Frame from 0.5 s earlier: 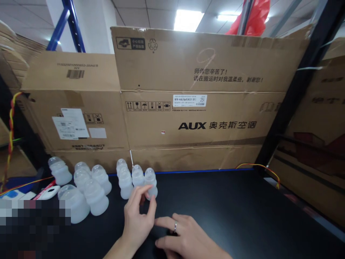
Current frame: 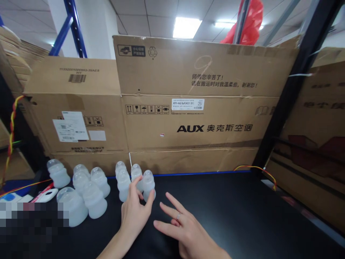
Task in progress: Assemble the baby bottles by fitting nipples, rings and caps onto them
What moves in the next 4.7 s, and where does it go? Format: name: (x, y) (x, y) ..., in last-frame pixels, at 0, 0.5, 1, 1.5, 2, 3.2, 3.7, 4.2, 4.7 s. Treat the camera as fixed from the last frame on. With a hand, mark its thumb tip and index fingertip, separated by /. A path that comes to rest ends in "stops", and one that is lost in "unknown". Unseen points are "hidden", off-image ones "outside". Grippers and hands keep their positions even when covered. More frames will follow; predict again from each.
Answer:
small frosted baby bottle body: (149, 190) (149, 190) (149, 190) (149, 190) (162, 205) (163, 220) (162, 223) stops
clear dome bottle cap: (148, 175) (148, 175) (148, 175) (148, 175) (175, 206) (180, 214) (180, 216) (179, 218) (178, 213)
translucent bottle screw ring: (149, 181) (149, 181) (149, 181) (149, 181) (168, 206) (171, 216) (170, 219) (170, 221) (170, 217)
left hand: (151, 189)/(141, 177) (172, 230)/(179, 221) (173, 246)/(181, 233) (150, 186)/(140, 172) (160, 209)/(167, 197) (170, 225)/(169, 217) (171, 227)/(169, 221) (180, 231)/(168, 229) (175, 229)/(169, 227)
right hand: (177, 225)/(154, 224) (167, 241)/(158, 249) (160, 253)/(163, 258) (176, 234)/(160, 233) (172, 218)/(172, 197) (170, 217)/(173, 221) (170, 223)/(169, 220) (178, 228)/(171, 212) (177, 219)/(174, 208)

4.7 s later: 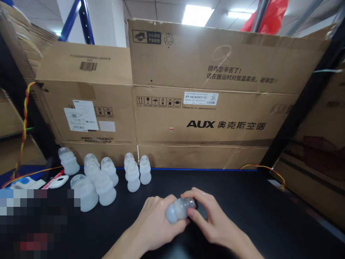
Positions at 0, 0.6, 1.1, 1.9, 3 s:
small frosted baby bottle body: (172, 213) (166, 207) (165, 206) (165, 205) (169, 208)
clear dome bottle cap: (190, 205) (241, 174) (202, 173) stops
clear silicone nipple: hidden (179, 198) (178, 197) (193, 192) (198, 186)
translucent bottle screw ring: (181, 209) (173, 203) (172, 201) (172, 199) (182, 201)
left hand: (184, 220)/(178, 218) (180, 217)/(173, 218) (174, 208)/(171, 202) (173, 207)/(174, 205) (173, 211)/(173, 207)
right hand: (188, 211)/(183, 200) (234, 169)/(222, 177) (203, 183)/(203, 180) (189, 192)/(193, 200) (181, 209)/(178, 196)

